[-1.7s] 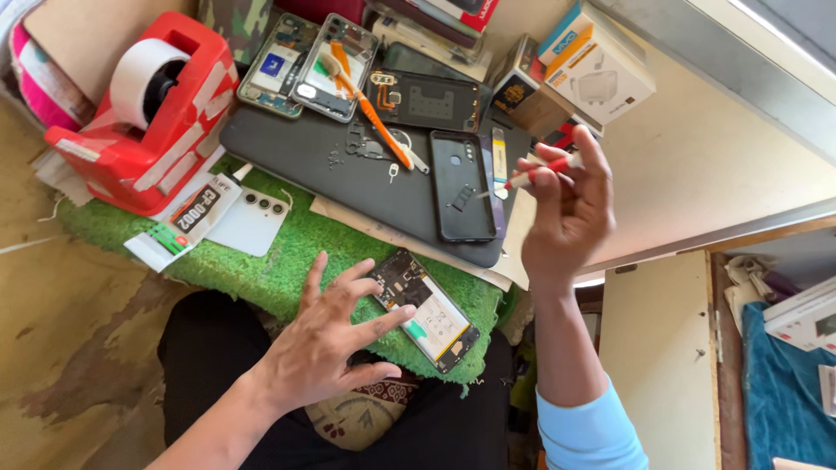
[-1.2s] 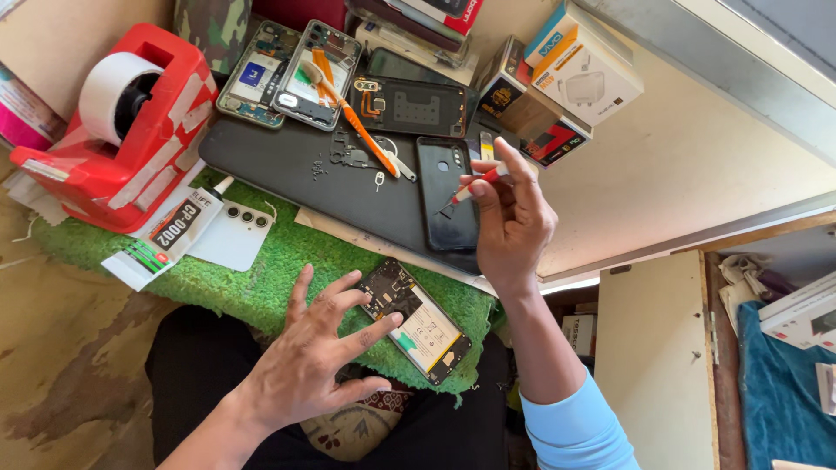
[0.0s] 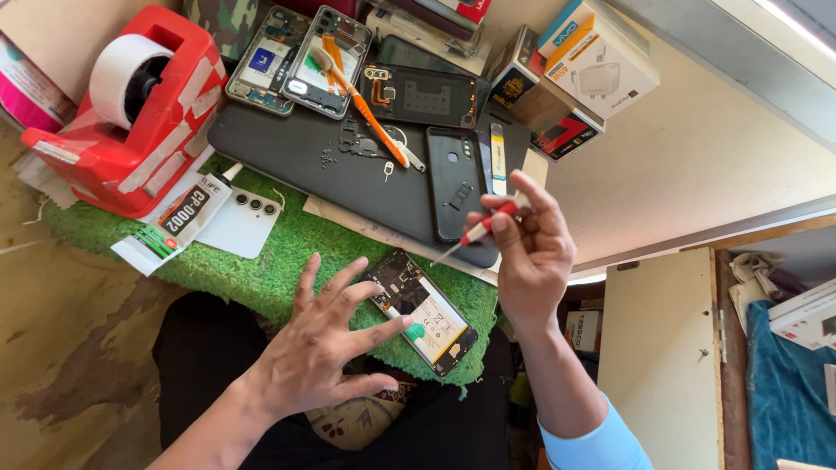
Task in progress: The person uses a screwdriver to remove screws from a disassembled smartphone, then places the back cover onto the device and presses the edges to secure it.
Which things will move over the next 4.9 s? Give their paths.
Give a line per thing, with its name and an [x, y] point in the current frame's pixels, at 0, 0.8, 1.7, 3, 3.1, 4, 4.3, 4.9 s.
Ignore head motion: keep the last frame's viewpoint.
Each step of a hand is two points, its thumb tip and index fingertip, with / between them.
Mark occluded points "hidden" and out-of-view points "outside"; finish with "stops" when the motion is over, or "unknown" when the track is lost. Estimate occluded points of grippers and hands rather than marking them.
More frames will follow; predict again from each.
red and white screwdriver: [483, 227] [476, 256] [472, 259] [475, 256] [474, 256] [473, 256] [473, 257] [463, 260]
left hand: [397, 387]/[408, 327] [411, 410]/[418, 292] stops
right hand: [501, 215]/[513, 178] [487, 255]/[507, 226] [485, 257]/[506, 228] [485, 255]/[505, 225] [484, 254]/[504, 226] [483, 256]/[503, 225] [483, 255]/[501, 227] [473, 257]/[485, 228]

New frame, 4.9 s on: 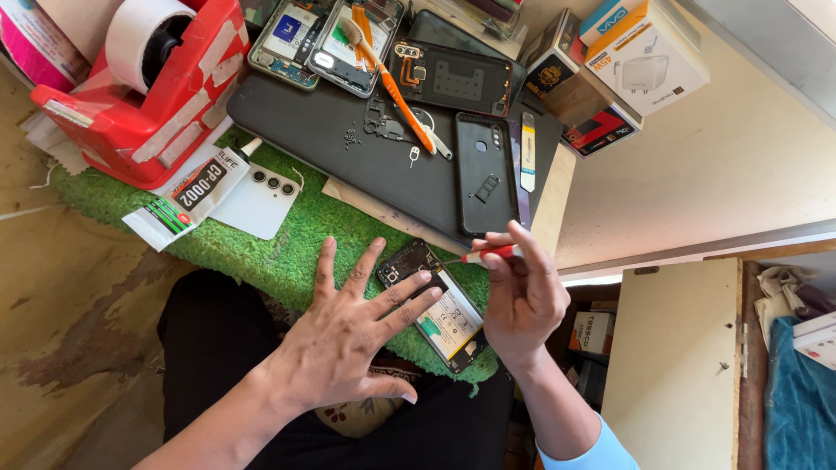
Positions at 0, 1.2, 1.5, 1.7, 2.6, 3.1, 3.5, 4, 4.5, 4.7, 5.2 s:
red and white screwdriver: [485, 255] [459, 245] [460, 239] [463, 245] [465, 239] [461, 250] [461, 249] [547, 197] [517, 178] stops
right hand: [494, 253]/[510, 224] [460, 244]/[451, 220] [469, 241]/[459, 217] [443, 232]/[453, 213] [463, 245]/[463, 221] [452, 245]/[453, 223] [454, 247]/[460, 224] [551, 194]/[592, 158] [520, 175]/[550, 138] stops

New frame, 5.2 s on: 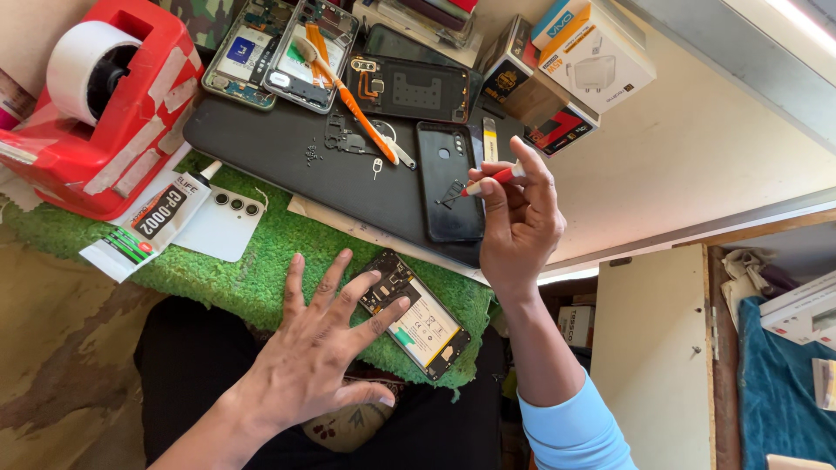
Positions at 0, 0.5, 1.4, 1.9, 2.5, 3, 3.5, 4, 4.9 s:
red and white screwdriver: [489, 181] [483, 178] [442, 249] [433, 252] [421, 247] [422, 249] [424, 248] [419, 249] [384, 250]
left hand: [395, 407]/[408, 303] [397, 407]/[408, 304] [384, 403]/[400, 321] [372, 404]/[383, 320] [379, 406]/[391, 310] [386, 406]/[384, 292] [381, 402]/[379, 292] [386, 401]/[382, 292] [409, 433]/[428, 346]
right hand: [489, 177]/[514, 142] [487, 172]/[511, 137] [453, 248]/[469, 205] [445, 252]/[460, 214] [431, 246]/[443, 212] [429, 247]/[442, 213] [432, 247]/[447, 212] [424, 247]/[433, 214] [380, 247]/[365, 222]

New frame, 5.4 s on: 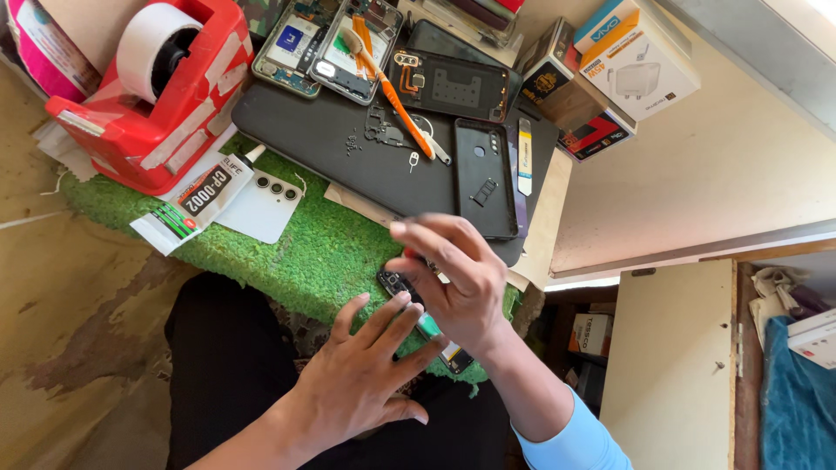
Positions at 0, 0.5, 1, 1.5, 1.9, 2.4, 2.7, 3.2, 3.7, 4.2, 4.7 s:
red and white screwdriver: [414, 253] [408, 249] [464, 228] [521, 207] [514, 195] [516, 190] [522, 192] [480, 239] [477, 239] [465, 240] [462, 241]
left hand: [424, 425]/[445, 339] [424, 423]/[446, 339] [421, 419]/[438, 343] [424, 415]/[442, 337] [422, 417]/[441, 338] [422, 417]/[444, 339] [421, 418]/[443, 339] [427, 429]/[446, 339] [429, 442]/[451, 353] [432, 449]/[452, 359] [434, 453]/[454, 362]
right hand: [397, 259]/[401, 225] [407, 246]/[396, 222] [392, 254]/[390, 232] [502, 211]/[546, 183] [505, 198]/[546, 169] [510, 194]/[548, 164] [514, 195]/[559, 163] [477, 245]/[516, 205] [472, 248]/[509, 210] [462, 249]/[494, 210] [457, 252]/[487, 212]

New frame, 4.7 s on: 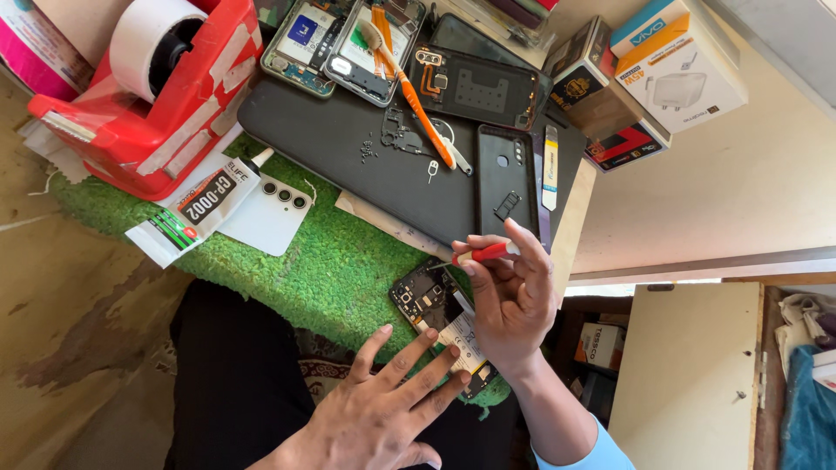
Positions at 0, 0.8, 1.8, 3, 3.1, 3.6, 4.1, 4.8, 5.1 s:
red and white screwdriver: [478, 255] [457, 243] [452, 249] [448, 251] [453, 250] [459, 259] [564, 200] [571, 197] [590, 206]
left hand: [438, 468]/[462, 377] [434, 458]/[460, 367] [437, 447]/[460, 366] [430, 437]/[460, 365] stops
right hand: [472, 265]/[508, 225] [438, 237]/[451, 207] [443, 243]/[440, 220] [434, 248]/[444, 220] [435, 252]/[453, 222] [439, 261]/[463, 233] [565, 200]/[612, 165] [584, 189]/[626, 149] [590, 199]/[624, 158]

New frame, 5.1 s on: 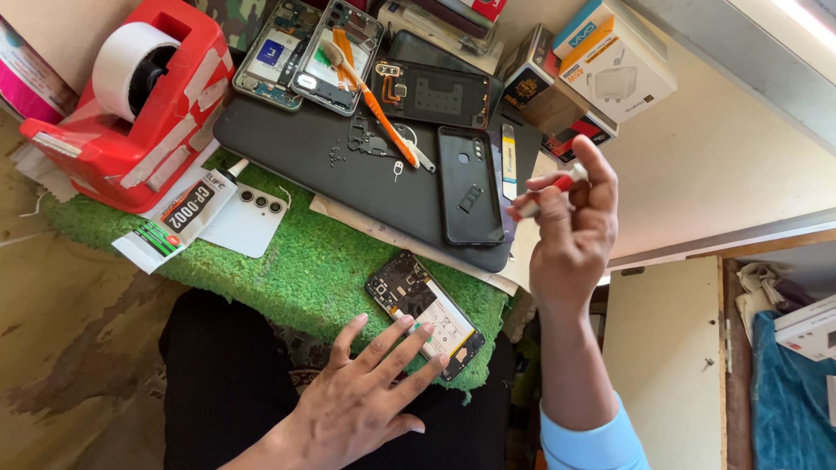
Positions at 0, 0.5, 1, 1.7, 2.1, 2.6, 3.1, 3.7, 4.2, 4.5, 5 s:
red and white screwdriver: [546, 193] [472, 203] [474, 199] [484, 327] [493, 321] [537, 314] [488, 352] [494, 348] [533, 334] [509, 342] [505, 342]
left hand: [418, 433]/[438, 361] [417, 431]/[440, 361] [435, 457]/[446, 414] [400, 369]/[386, 326] [402, 375]/[387, 326] [396, 370]/[384, 328] [416, 407]/[428, 356] [419, 410]/[432, 352] [427, 422]/[449, 356] [428, 411]/[451, 354] [429, 412]/[452, 357]
right hand: [545, 186]/[571, 146] [454, 210]/[457, 201] [457, 211]/[475, 202] [463, 318]/[472, 316] [474, 314]/[479, 315] [515, 304]/[518, 315] [473, 358]/[471, 343] [487, 350]/[475, 331] [534, 335]/[557, 317] [513, 342]/[536, 330] [506, 344]/[528, 330]

